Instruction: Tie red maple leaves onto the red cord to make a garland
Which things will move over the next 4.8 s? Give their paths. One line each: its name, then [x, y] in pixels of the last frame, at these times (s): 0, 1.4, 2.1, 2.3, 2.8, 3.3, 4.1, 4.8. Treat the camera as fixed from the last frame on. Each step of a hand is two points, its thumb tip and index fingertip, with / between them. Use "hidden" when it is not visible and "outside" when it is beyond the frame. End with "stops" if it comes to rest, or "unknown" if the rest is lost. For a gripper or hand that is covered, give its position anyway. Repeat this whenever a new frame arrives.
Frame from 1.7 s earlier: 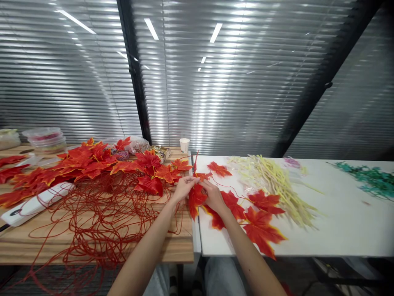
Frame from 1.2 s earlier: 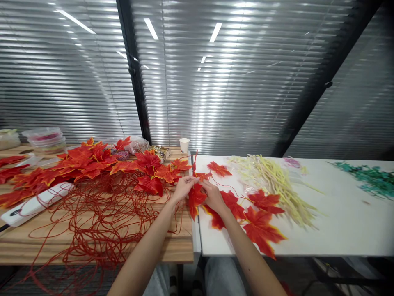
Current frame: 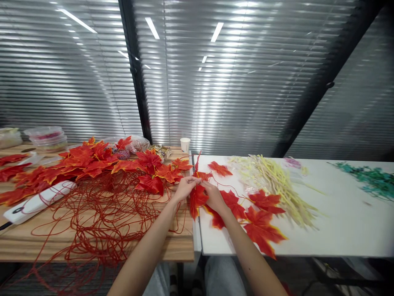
left hand: [202, 180]/[202, 183] [202, 179]/[203, 183] [202, 179]/[202, 183] [202, 180]/[202, 183] [202, 180]/[202, 183] [202, 180]/[202, 183] [202, 179]/[201, 182] [197, 175]/[197, 176]
right hand: [202, 193]/[195, 188] [203, 193]/[195, 188] [202, 193]/[195, 187] [202, 194]/[195, 187] [202, 195]/[195, 187] [201, 194]/[194, 186] [202, 192]/[198, 188] [203, 183]/[198, 183]

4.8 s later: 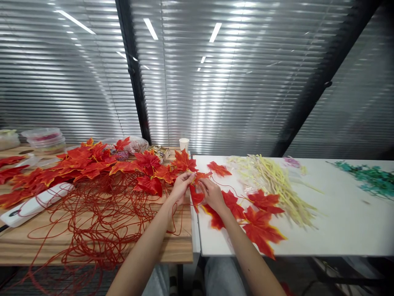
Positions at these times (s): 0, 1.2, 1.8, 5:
right hand: [201, 184]/[197, 183] [203, 180]/[201, 184] [204, 180]/[207, 187] [204, 180]/[207, 188]

